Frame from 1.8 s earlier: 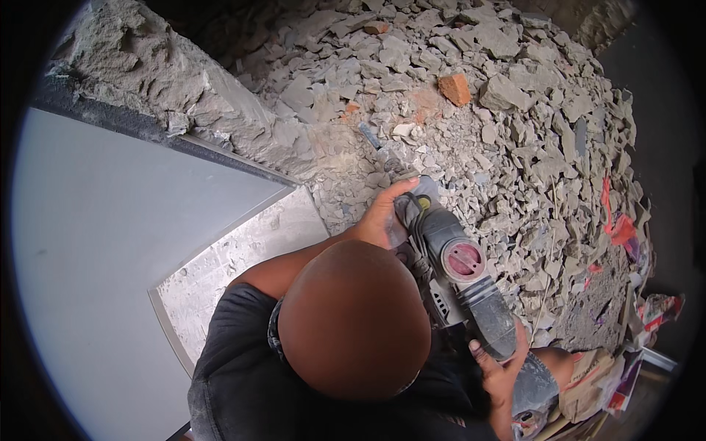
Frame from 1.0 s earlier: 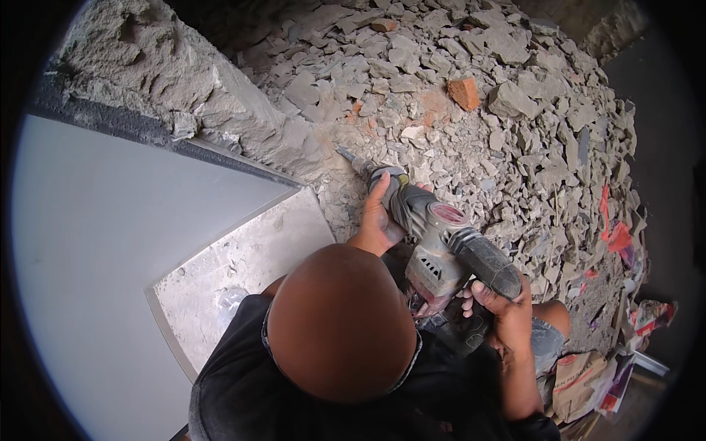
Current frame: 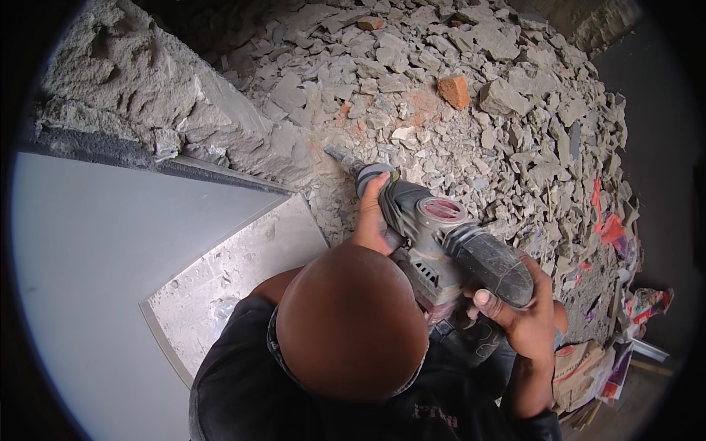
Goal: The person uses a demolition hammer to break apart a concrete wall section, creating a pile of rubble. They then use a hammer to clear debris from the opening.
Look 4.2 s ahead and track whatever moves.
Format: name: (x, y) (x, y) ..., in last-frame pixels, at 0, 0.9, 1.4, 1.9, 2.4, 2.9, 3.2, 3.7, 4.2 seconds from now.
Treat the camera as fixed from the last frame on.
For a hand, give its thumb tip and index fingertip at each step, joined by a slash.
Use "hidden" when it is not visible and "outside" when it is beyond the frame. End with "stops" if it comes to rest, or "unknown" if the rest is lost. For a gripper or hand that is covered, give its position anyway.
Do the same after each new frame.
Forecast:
gray and red demolition hammer: (438, 236) (437, 215) (437, 226) (433, 226) (371, 202) (443, 245) (431, 276) (426, 297) (420, 286)
left hand: (386, 173)/(416, 185) (378, 147)/(403, 156) (383, 153)/(407, 166) (381, 161)/(404, 169) (335, 151)/(352, 158) (411, 180)/(428, 196) (406, 208)/(419, 222) (390, 230)/(413, 244) (388, 219)/(406, 231)
right hand: (478, 296)/(492, 262) (480, 232)/(488, 204) (475, 255)/(485, 224) (470, 260)/(477, 229) (397, 250)/(415, 215) (467, 312)/(487, 275) (448, 338)/(447, 327) (455, 358)/(453, 348) (451, 335)/(450, 325)

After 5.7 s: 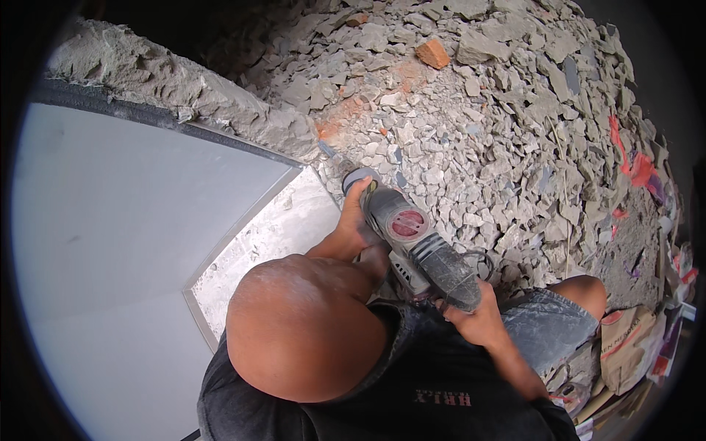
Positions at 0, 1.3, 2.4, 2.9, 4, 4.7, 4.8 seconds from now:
gray and red demolition hammer: (407, 236) (380, 264) (370, 244) (373, 233) (382, 217) (386, 210) (386, 209)
left hand: (370, 178)/(396, 190) (327, 211)/(365, 211) (321, 193)/(361, 201) (329, 181)/(365, 192) (341, 175)/(370, 183) (344, 171)/(370, 178) (344, 170)/(368, 177)
right hand: (440, 303)/(442, 287) (417, 341)/(416, 311) (398, 314)/(402, 290) (409, 309)/(412, 270) (422, 283)/(424, 254) (426, 267)/(423, 244) (425, 266)/(424, 244)

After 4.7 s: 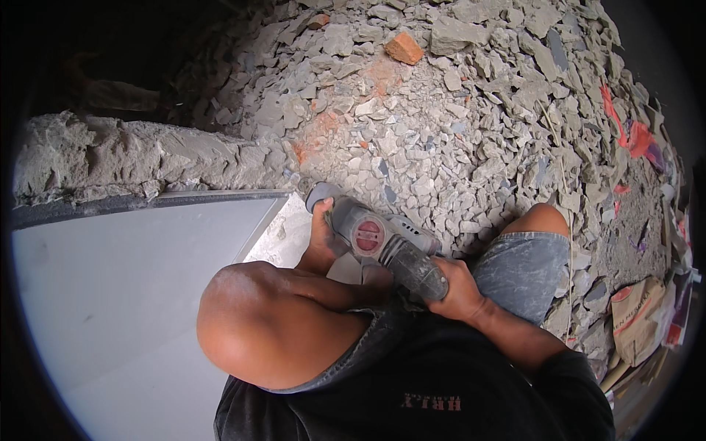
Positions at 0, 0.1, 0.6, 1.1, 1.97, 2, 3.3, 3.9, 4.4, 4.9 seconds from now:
gray and red demolition hammer: (376, 236) (376, 235) (381, 231) (400, 275) (388, 300) (386, 300) (353, 259) (367, 220) (375, 264) (385, 286)
left hand: (328, 199)/(356, 200) (327, 198)/(354, 199) (336, 188)/(367, 193) (354, 228)/(383, 229) (327, 262)/(356, 245) (325, 262)/(354, 245) (290, 217)/(324, 210) (313, 176)/(346, 174) (330, 211)/(349, 212) (329, 239)/(364, 235)
right hand: (424, 290)/(419, 267) (424, 289)/(420, 267) (445, 280)/(434, 262) (449, 341)/(448, 309) (431, 357)/(434, 336) (429, 357)/(432, 337) (395, 332)/(394, 301) (444, 273)/(438, 224) (422, 327)/(430, 293) (437, 351)/(433, 322)

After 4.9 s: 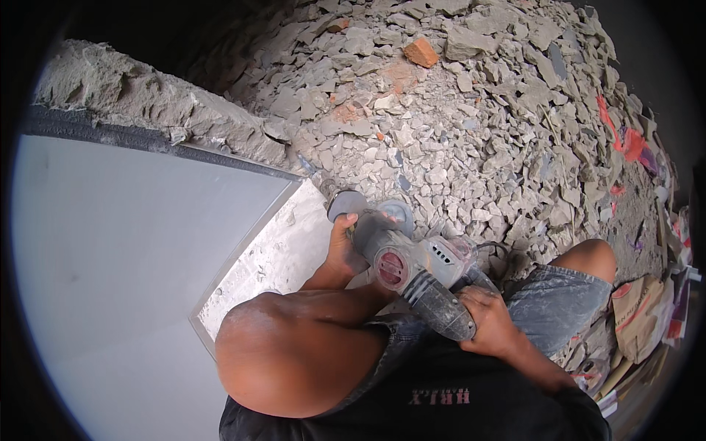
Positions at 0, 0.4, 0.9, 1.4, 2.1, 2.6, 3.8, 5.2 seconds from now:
gray and red demolition hammer: (407, 262) (402, 264) (382, 245) (377, 235) (370, 226) (383, 201) (408, 258) (395, 266)
left hand: (352, 213)/(385, 214) (336, 220)/(366, 210) (320, 206)/(352, 200) (319, 199)/(346, 194) (313, 187)/(341, 185) (350, 154)/(375, 162) (337, 219)/(380, 211) (329, 219)/(366, 212)
right hand: (458, 331)/(455, 299) (445, 325)/(445, 302) (422, 302)/(422, 288) (415, 291)/(414, 279) (406, 278)/(402, 262) (419, 273)/(421, 237) (470, 332)/(456, 299) (443, 331)/(437, 301)

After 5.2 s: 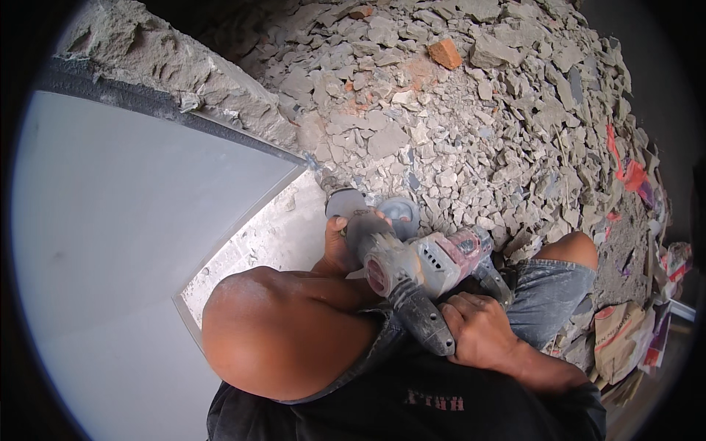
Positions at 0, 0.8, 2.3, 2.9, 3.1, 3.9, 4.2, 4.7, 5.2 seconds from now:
gray and red demolition hammer: (403, 266) (399, 252) (440, 243) (430, 248) (429, 248) (436, 236) (429, 231) (414, 211) (446, 240)
left hand: (336, 210)/(374, 206) (335, 204)/(374, 203) (396, 196)/(423, 202) (396, 201)/(413, 209) (397, 198)/(412, 208) (396, 181)/(412, 191) (386, 174)/(404, 186) (370, 155)/(387, 164) (408, 182)/(421, 194)
right hand: (445, 335)/(443, 306) (448, 316)/(449, 293) (492, 308)/(495, 275) (474, 315)/(478, 286) (476, 315)/(480, 286) (468, 284)/(476, 264) (458, 283)/(475, 260) (446, 267)/(456, 245) (490, 301)/(491, 278)

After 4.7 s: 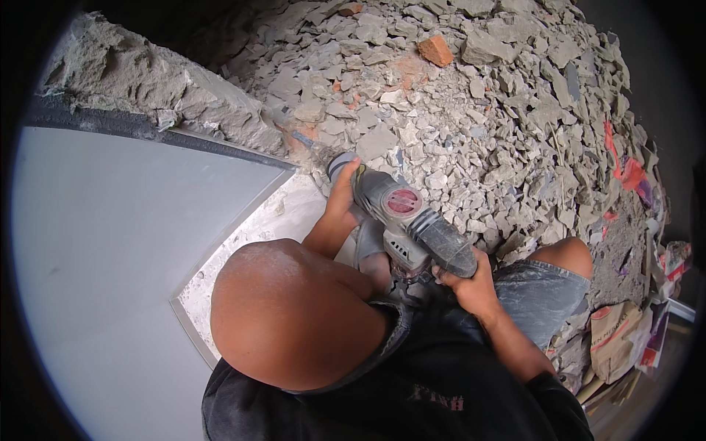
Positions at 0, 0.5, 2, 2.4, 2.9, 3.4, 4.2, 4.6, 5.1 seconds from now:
gray and red demolition hammer: (402, 217) (434, 246) (442, 229) (441, 228) (439, 223) (439, 222) (424, 195) (439, 235) (434, 242)
left hand: (356, 160)/(373, 168) (395, 187)/(409, 199) (402, 176)/(410, 186) (399, 181)/(405, 188) (394, 178)/(401, 183) (395, 178)/(402, 184) (373, 154)/(397, 161) (397, 183)/(409, 188) (396, 192)/(410, 202)
right hand: (434, 274)/(444, 252) (479, 307)/(480, 283) (481, 269)/(481, 255) (480, 265)/(480, 252) (477, 259)/(478, 246) (480, 260)/(478, 246) (478, 242)/(478, 223) (476, 301)/(476, 283) (473, 307)/(482, 282)

